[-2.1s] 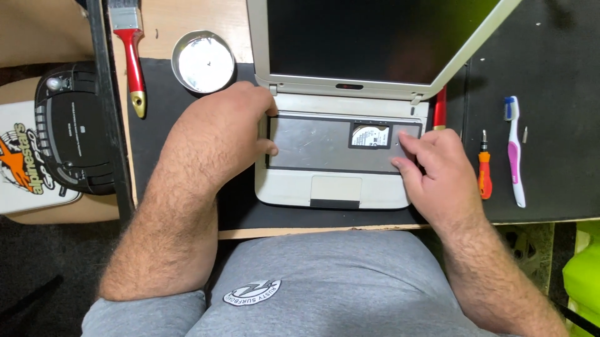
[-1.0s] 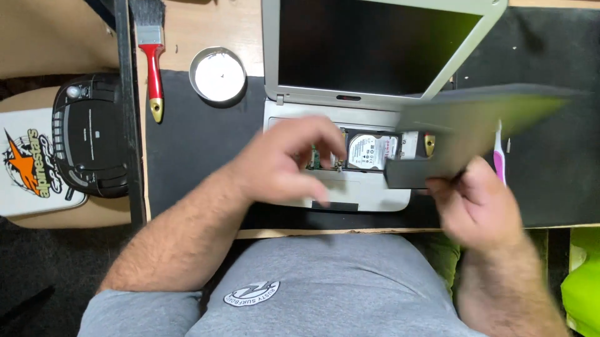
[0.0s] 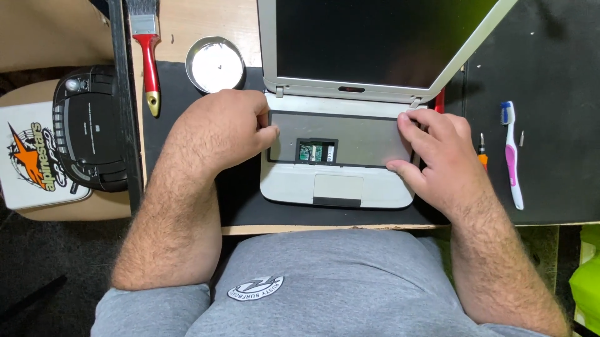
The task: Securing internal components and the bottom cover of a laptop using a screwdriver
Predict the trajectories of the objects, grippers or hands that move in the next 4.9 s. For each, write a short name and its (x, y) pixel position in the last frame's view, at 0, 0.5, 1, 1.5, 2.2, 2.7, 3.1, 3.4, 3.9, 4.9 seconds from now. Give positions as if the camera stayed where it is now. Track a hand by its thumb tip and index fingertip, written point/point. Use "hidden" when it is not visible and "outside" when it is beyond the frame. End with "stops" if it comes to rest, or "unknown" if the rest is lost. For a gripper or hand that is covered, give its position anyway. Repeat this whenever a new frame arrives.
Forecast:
orange-handled screwdriver: (483, 158) (483, 158) (483, 158) (483, 158) (483, 158) (483, 158) (488, 168) (487, 165) outside outside
left hand: (273, 131)/(257, 132) (270, 120)/(259, 130) (275, 128)/(258, 126) (274, 139)/(260, 112) (273, 135)/(261, 119) (379, 171)/(383, 159) (388, 169)/(391, 152) (379, 174)/(389, 153) (382, 172)/(392, 154) (379, 181)/(391, 155)
right hand: (391, 166)/(400, 121) (389, 172)/(404, 121) (389, 170)/(401, 126) (393, 168)/(404, 144) (382, 183)/(401, 160) (385, 185)/(393, 162) (458, 182)/(472, 161) (479, 178)/(484, 156) outside outside

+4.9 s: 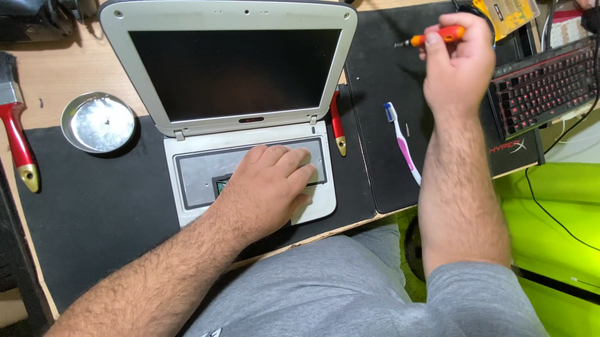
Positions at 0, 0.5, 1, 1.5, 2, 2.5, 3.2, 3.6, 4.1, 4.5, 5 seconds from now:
orange-handled screwdriver: (433, 36) (370, 155) (361, 158) (358, 177) (371, 162) (348, 158) (346, 157) (338, 161) (336, 162) (340, 158) (341, 154)
left hand: (306, 198)/(307, 172) (316, 180)/(314, 157) (310, 172)/(312, 173) (313, 177)/(313, 180) (318, 212)/(312, 181) stops
right hand: (433, 33)/(441, 20) (385, 152)/(389, 134) (372, 156)/(376, 138) (354, 188)/(381, 158) (360, 168)/(394, 134) (340, 160)/(356, 131) (337, 159)/(350, 131) (339, 166)/(340, 134) (329, 170)/(343, 165) (328, 162)/(351, 156) (333, 151)/(356, 148)

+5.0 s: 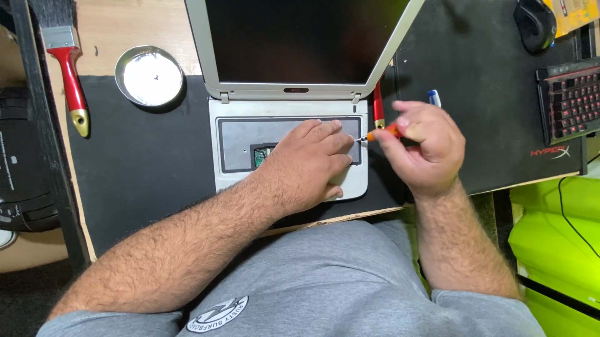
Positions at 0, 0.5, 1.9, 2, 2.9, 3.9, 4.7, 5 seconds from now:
small grey and white laptop: (294, 105) (294, 105) (294, 105) (294, 105) (294, 105) (303, 142) (312, 143) (299, 144)
orange-handled screwdriver: (382, 135) (382, 139) (373, 137) (378, 143) (474, 134) (481, 139) stops
left hand: (343, 192)/(345, 163) (345, 192)/(347, 162) (343, 192)/(346, 163) (343, 193)/(347, 163) (290, 224)/(291, 159) (269, 150)/(285, 145) (286, 231)/(269, 172) (258, 264)/(275, 162)
right hand: (374, 131)/(398, 130) (378, 137)/(387, 132) (365, 138)/(372, 135) (367, 144)/(383, 138) (469, 137)/(475, 139) (360, 193)/(365, 173) (382, 209)/(400, 149) (368, 313)/(380, 245)

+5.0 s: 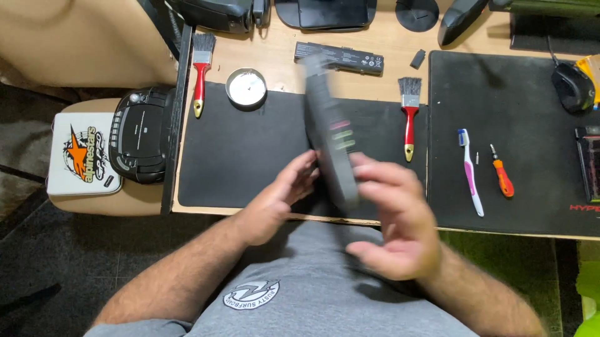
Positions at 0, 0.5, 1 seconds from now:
small grey and white laptop: (330, 136) (287, 163) (329, 148)
left hand: (282, 204)/(311, 155) (250, 183)/(254, 159) (287, 158)/(269, 140)
right hand: (352, 248)/(366, 189) (342, 217)/(349, 173) (371, 196)/(377, 175)

